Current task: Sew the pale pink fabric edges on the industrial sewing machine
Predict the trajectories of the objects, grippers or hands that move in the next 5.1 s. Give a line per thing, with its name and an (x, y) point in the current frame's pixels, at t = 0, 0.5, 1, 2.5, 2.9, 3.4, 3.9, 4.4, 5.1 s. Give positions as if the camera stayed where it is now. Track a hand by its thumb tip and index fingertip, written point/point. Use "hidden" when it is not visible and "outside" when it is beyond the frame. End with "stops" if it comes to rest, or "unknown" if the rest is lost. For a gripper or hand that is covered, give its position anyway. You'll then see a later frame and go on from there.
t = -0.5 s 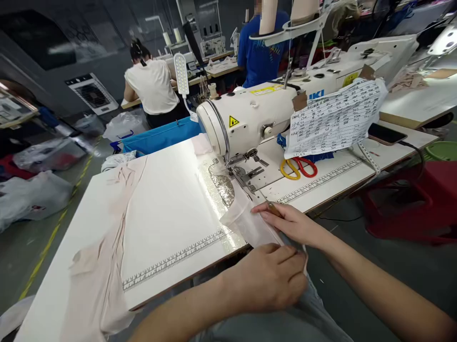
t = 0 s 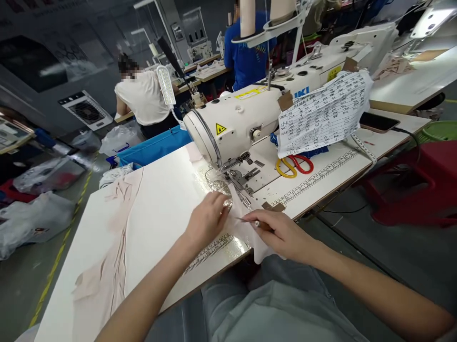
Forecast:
wooden-handled awl: (256, 223) (220, 244) (247, 188) (241, 189) (240, 190) (241, 190) (252, 205) (279, 231) (277, 229)
pale pink fabric piece: (246, 228) (228, 206) (235, 207) (234, 207) (235, 209) (234, 208) (242, 215) (253, 225) (254, 225)
left hand: (227, 208)/(234, 203) (226, 185)/(228, 186) (227, 181)/(226, 186) (226, 182)/(226, 184) (225, 185)/(226, 182) (226, 182)/(224, 185) (221, 189)/(234, 187) (231, 198)/(238, 188) (227, 199)/(236, 187)
right hand: (258, 226)/(243, 224) (230, 238)/(211, 231) (255, 195)/(249, 190) (248, 196)/(242, 191) (248, 197)/(241, 190) (249, 196)/(242, 192) (260, 210)/(253, 206) (291, 235)/(275, 228) (287, 234)/(269, 222)

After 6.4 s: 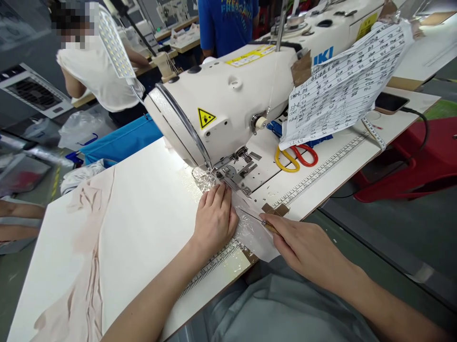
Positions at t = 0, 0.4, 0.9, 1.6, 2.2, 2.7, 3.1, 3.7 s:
wooden-handled awl: (266, 223) (258, 220) (248, 209) (266, 207) (275, 204) (276, 204) (277, 206) (247, 217)
pale pink fabric piece: (250, 226) (247, 220) (236, 210) (206, 184) (201, 183) (200, 181) (198, 178) (195, 172)
left hand: (233, 207)/(232, 188) (234, 208)/(233, 190) (224, 200)/(225, 185) (232, 206)/(232, 190) (237, 209)/(235, 193) (236, 211)/(236, 194) (235, 210)/(234, 192) (226, 199)/(226, 185)
right hand: (278, 229)/(260, 217) (272, 226)/(255, 214) (259, 217)/(246, 207) (269, 213)/(260, 210) (271, 207)/(265, 207) (271, 207)/(265, 206) (271, 209)/(265, 195) (239, 211)/(231, 209)

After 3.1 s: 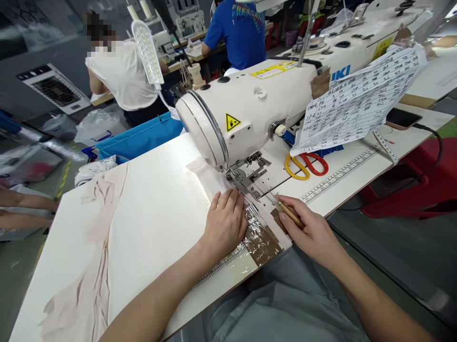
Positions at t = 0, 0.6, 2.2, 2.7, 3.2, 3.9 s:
wooden-handled awl: (287, 211) (257, 220) (271, 224) (272, 224) (273, 225) (246, 275)
pale pink fabric piece: (209, 179) (205, 173) (200, 164) stops
pale pink fabric piece: hidden hidden hidden (78, 305) (82, 297) (214, 271)
left hand: (244, 213)/(244, 195) (235, 201)/(236, 188) (202, 248)/(209, 231) (68, 335)/(73, 329) (113, 310)/(118, 300) outside
right hand: (281, 214)/(275, 200) (250, 214)/(241, 211) (270, 230)/(259, 212) unknown

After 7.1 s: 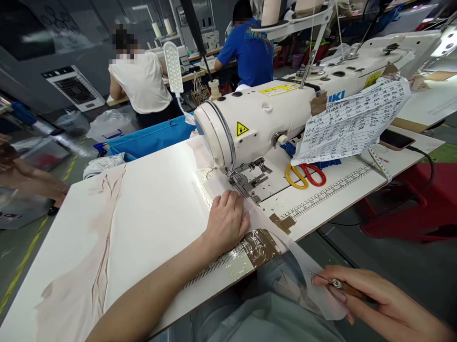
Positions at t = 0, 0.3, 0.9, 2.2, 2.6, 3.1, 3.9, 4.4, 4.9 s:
wooden-handled awl: (339, 284) (326, 270) (300, 250) (300, 261) (301, 260) (282, 235) (259, 204) (249, 201) (249, 200)
pale pink fabric piece: (275, 233) (276, 231) (266, 223) (257, 223) (257, 221) (253, 216) (251, 215) (254, 226) (255, 229)
left hand: (248, 211)/(244, 198) (247, 211)/(243, 198) (237, 203)/(239, 196) (240, 206)/(240, 194) (243, 209)/(244, 196) (237, 201)/(236, 198) (233, 189)/(233, 192) stops
right hand: (337, 287)/(314, 278) (316, 275)/(299, 267) (289, 252)/(274, 249) (290, 258)/(279, 261) (293, 262)/(280, 257) unknown

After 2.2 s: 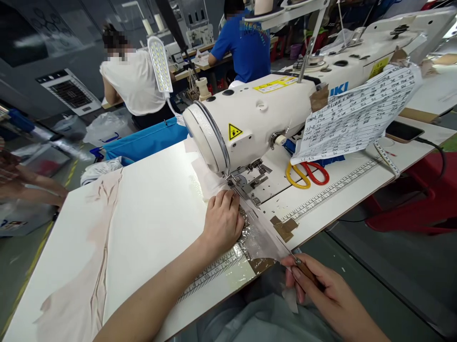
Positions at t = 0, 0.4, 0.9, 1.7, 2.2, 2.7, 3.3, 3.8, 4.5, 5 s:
wooden-handled awl: (303, 268) (304, 267) (284, 241) (259, 208) (248, 204) (247, 203) (247, 202) (260, 217) (323, 281) (317, 266)
pale pink fabric piece: (257, 228) (257, 225) (253, 220) (251, 219) (254, 231) (255, 234) (254, 235) (264, 236) (273, 237) (275, 238)
left hand: (238, 210)/(239, 196) (242, 213)/(242, 199) (236, 205)/(235, 201) (231, 192)/(231, 195) (232, 191)/(232, 195) (232, 191)/(231, 194) (231, 190)/(229, 194) (228, 197)/(240, 196) (233, 210)/(241, 198) (231, 209)/(239, 196)

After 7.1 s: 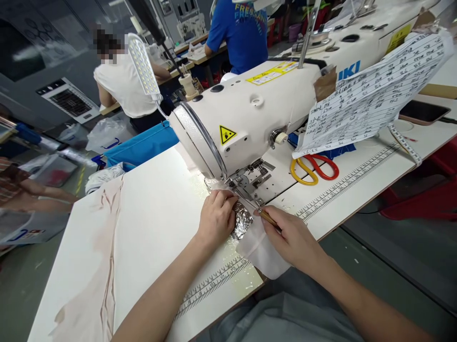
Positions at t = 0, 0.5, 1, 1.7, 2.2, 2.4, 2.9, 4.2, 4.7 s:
wooden-handled awl: (265, 216) (250, 243) (264, 215) (254, 205) (252, 206) (251, 205) (251, 204) (300, 252) hidden
pale pink fabric piece: (258, 245) (245, 250) (246, 229) (245, 227) (244, 228) (243, 228) (242, 227) (267, 249) (267, 247)
left hand: (229, 205)/(239, 198) (233, 204)/(238, 194) (229, 193)/(231, 196) (230, 193)/(231, 195) (229, 192)/(230, 196) (231, 191)/(231, 195) (229, 193)/(230, 195) (237, 211)/(244, 199) (238, 215)/(240, 198)
right hand: (265, 217)/(259, 223) (256, 244)/(239, 237) (267, 220)/(261, 210) (260, 209)/(252, 203) (257, 210)/(250, 203) (258, 210)/(250, 202) (258, 210)/(250, 202) (309, 256)/(291, 247) unknown

